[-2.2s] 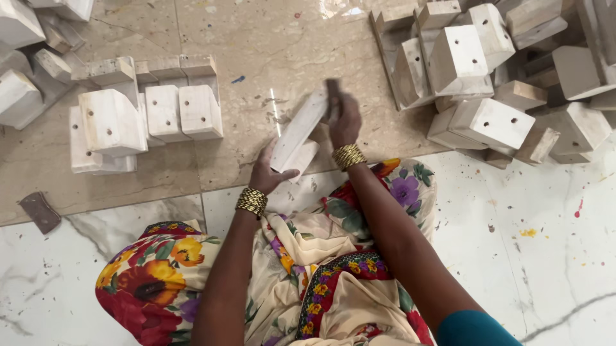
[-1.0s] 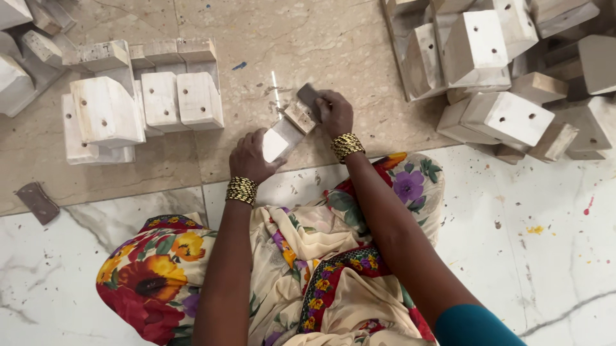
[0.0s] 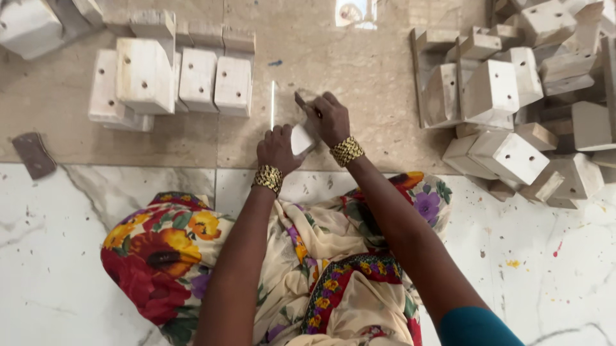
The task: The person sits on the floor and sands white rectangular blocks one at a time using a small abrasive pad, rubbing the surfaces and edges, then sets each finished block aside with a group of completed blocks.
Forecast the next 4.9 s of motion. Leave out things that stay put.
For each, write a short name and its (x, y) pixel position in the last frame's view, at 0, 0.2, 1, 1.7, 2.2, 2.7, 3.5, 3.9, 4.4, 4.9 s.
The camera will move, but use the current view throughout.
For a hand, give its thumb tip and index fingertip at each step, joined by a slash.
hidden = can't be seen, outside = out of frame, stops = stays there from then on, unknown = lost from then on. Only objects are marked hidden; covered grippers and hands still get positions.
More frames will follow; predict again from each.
dark abrasive pad: (302, 103) (302, 118) (339, 131) (357, 110) (462, 94) (338, 132) (327, 126) (360, 124) (282, 191) (299, 174)
white wooden block piece: (302, 137) (301, 137) (260, 79) (191, 63) stops
white wooden block piece: (489, 85) (489, 85) (489, 85) (489, 85) (495, 80) (354, 106) (319, 126) (322, 125) (274, 100) (280, 87)
left hand: (307, 152)/(289, 128) (304, 153)/(287, 129) (269, 107)/(237, 78) (271, 98)/(257, 73) (338, 148)/(336, 124) (329, 130)/(327, 121) (278, 114)/(291, 119) (327, 147)/(306, 115) (280, 116)/(252, 90) (275, 104)/(250, 81)
right hand: (307, 107)/(313, 108) (305, 125)/(302, 114) (346, 130)/(349, 129) (366, 115)/(368, 114) (472, 95)/(478, 95) (347, 137)/(350, 132) (328, 131)/(325, 121) (367, 126)/(367, 122) (284, 199)/(285, 195) (252, 210)/(249, 201)

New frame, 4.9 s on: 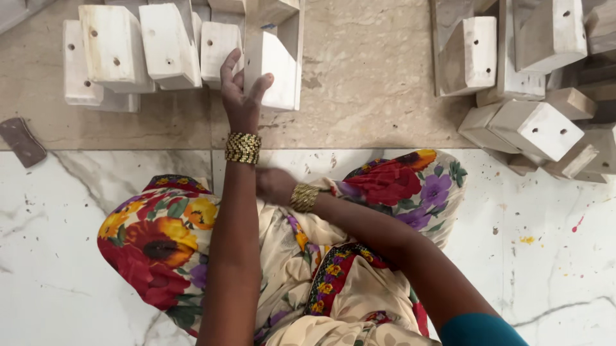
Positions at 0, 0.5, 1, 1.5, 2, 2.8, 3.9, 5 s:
dark abrasive pad: (301, 151) (318, 132) (353, 163) (335, 168) (296, 152) (223, 121) (294, 133) hidden
white wooden block piece: (272, 58) (276, 54) (290, 65) (292, 61) (293, 58) (285, 53) (297, 52) (296, 58)
left hand: (268, 77)/(239, 51) (273, 75)/(243, 49) (286, 86)/(256, 57) (283, 83)/(255, 55) (283, 82)/(256, 54) (289, 85)/(252, 45) (301, 77)/(257, 37) (303, 84)/(262, 45)
right hand: (252, 192)/(248, 183) (330, 134)/(332, 133) (360, 156)/(361, 149) (346, 159)/(343, 148) (274, 189)/(274, 185) (227, 142)/(234, 134) (305, 121)/(300, 120) (311, 92)/(309, 88)

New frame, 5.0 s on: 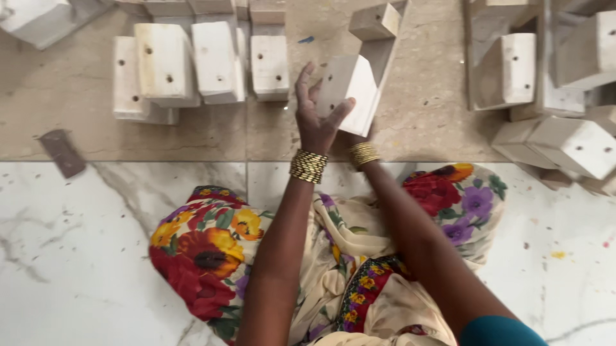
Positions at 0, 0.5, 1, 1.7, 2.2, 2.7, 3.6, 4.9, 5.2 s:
dark abrasive pad: hidden (404, 130) (423, 99) (322, 151) (431, 84) (374, 108) (346, 155) hidden (358, 108)
white wooden block piece: (353, 79) (352, 91) (344, 84) (342, 77) (356, 105) (363, 109) (356, 103) (373, 123) (367, 127)
left hand: (352, 102)/(311, 62) (351, 110)/(311, 70) (343, 104)/(297, 66) (339, 100)/(291, 65) (355, 132)/(327, 82) (364, 139)/(345, 97) (361, 133)/(337, 94) (367, 145)/(348, 109) (355, 150)/(353, 105)
right hand: (346, 105)/(342, 101) (408, 129)/(416, 124) (431, 99)/(434, 103) (326, 154)/(329, 141) (436, 84)/(435, 88) (374, 111)/(380, 105) (349, 156)/(352, 147) (399, 140)/(399, 144) (372, 114)/(365, 107)

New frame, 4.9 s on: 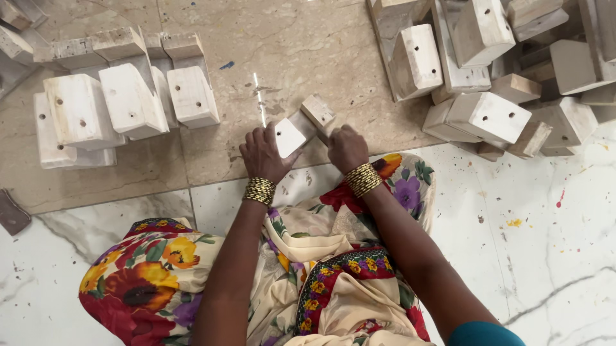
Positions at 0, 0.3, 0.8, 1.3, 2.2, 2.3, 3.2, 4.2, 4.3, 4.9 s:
dark abrasive pad: hidden (284, 119) (319, 114) (291, 120) (290, 126) (291, 123) (291, 154) (337, 110) (326, 95) (341, 105)
white wooden block piece: (298, 130) (294, 134) (284, 128) (285, 122) (289, 119) (288, 117) (282, 125) (281, 126) (283, 128) (289, 130)
left hand: (299, 151)/(271, 121) (288, 158)/(273, 116) (284, 168)/(241, 117) (284, 154)/(257, 133) (288, 156)/(260, 131) (289, 159)/(261, 134) (285, 144)/(246, 116) (285, 145)/(260, 111) (286, 148)/(262, 112) (292, 149)/(268, 116)
right hand: (331, 141)/(333, 145) (298, 122)/(291, 116) (330, 119)/(330, 119) (289, 131)/(286, 109) (296, 126)/(293, 128) (299, 126)/(296, 128) (289, 163)/(295, 152) (345, 111)/(346, 111) (338, 100)/(333, 92) (298, 134)/(300, 129)

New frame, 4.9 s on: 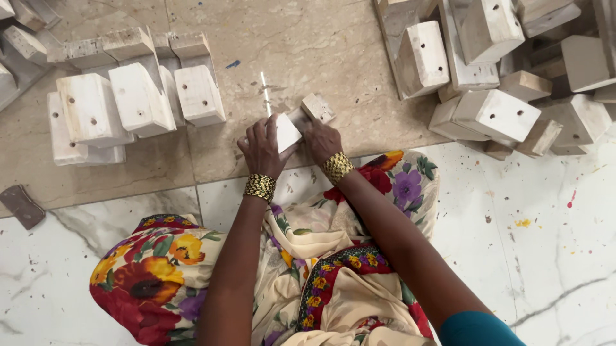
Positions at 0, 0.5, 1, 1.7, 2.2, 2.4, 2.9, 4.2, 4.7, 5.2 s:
dark abrasive pad: (346, 103) (357, 111) (327, 118) (321, 104) (314, 112) (294, 127) (316, 106) (359, 117) (314, 128) (202, 79)
white wooden block piece: (294, 128) (294, 131) (303, 129) (291, 106) (266, 91) (263, 92) (275, 110) (311, 138) (275, 104) (166, 67)
left hand: (296, 147)/(273, 114) (284, 137)/(301, 115) (323, 169)/(302, 146) (314, 153)/(301, 130) (284, 117)/(271, 105) (278, 119)/(269, 107) (280, 164)/(279, 144) (315, 146)/(303, 125) (281, 126)/(243, 106) (192, 110)/(160, 105)
right hand: (303, 132)/(305, 128) (364, 110)/(366, 105) (333, 119)/(336, 116) (327, 114)/(329, 110) (333, 115)/(325, 106) (316, 138)/(306, 125) (323, 106)/(326, 105) (361, 110)/(360, 109) (317, 127)/(313, 117) (208, 78)/(203, 74)

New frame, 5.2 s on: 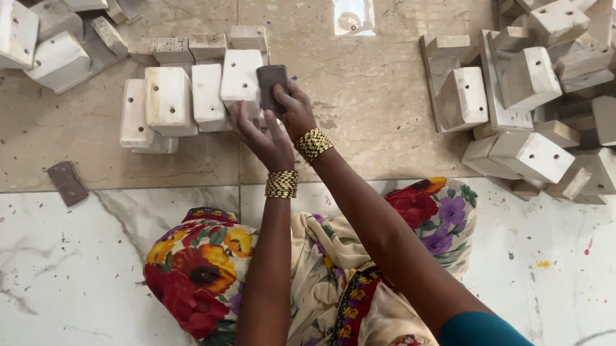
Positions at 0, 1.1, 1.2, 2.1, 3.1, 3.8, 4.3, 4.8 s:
dark abrasive pad: (272, 86) (453, 94) (452, 91) (341, 131) (334, 144) (350, 100) (321, 166) (338, 164)
white wooden block piece: (458, 89) (459, 83) (460, 83) (368, 100) (342, 115) (335, 122) stops
left hand: (268, 112)/(238, 103) (324, 138)/(309, 127) (315, 135)/(302, 126) (318, 130)/(308, 118) (331, 153)/(309, 126) (324, 153)/(310, 125) (323, 139)/(309, 123) (308, 125)/(300, 116)
right hand: (279, 86)/(273, 83) (458, 94)/(469, 92) (454, 94)/(464, 93) (348, 134)/(353, 132) (337, 144)/(331, 137) (352, 110)/(347, 103) (328, 173)/(331, 174) (340, 161)/(341, 145)

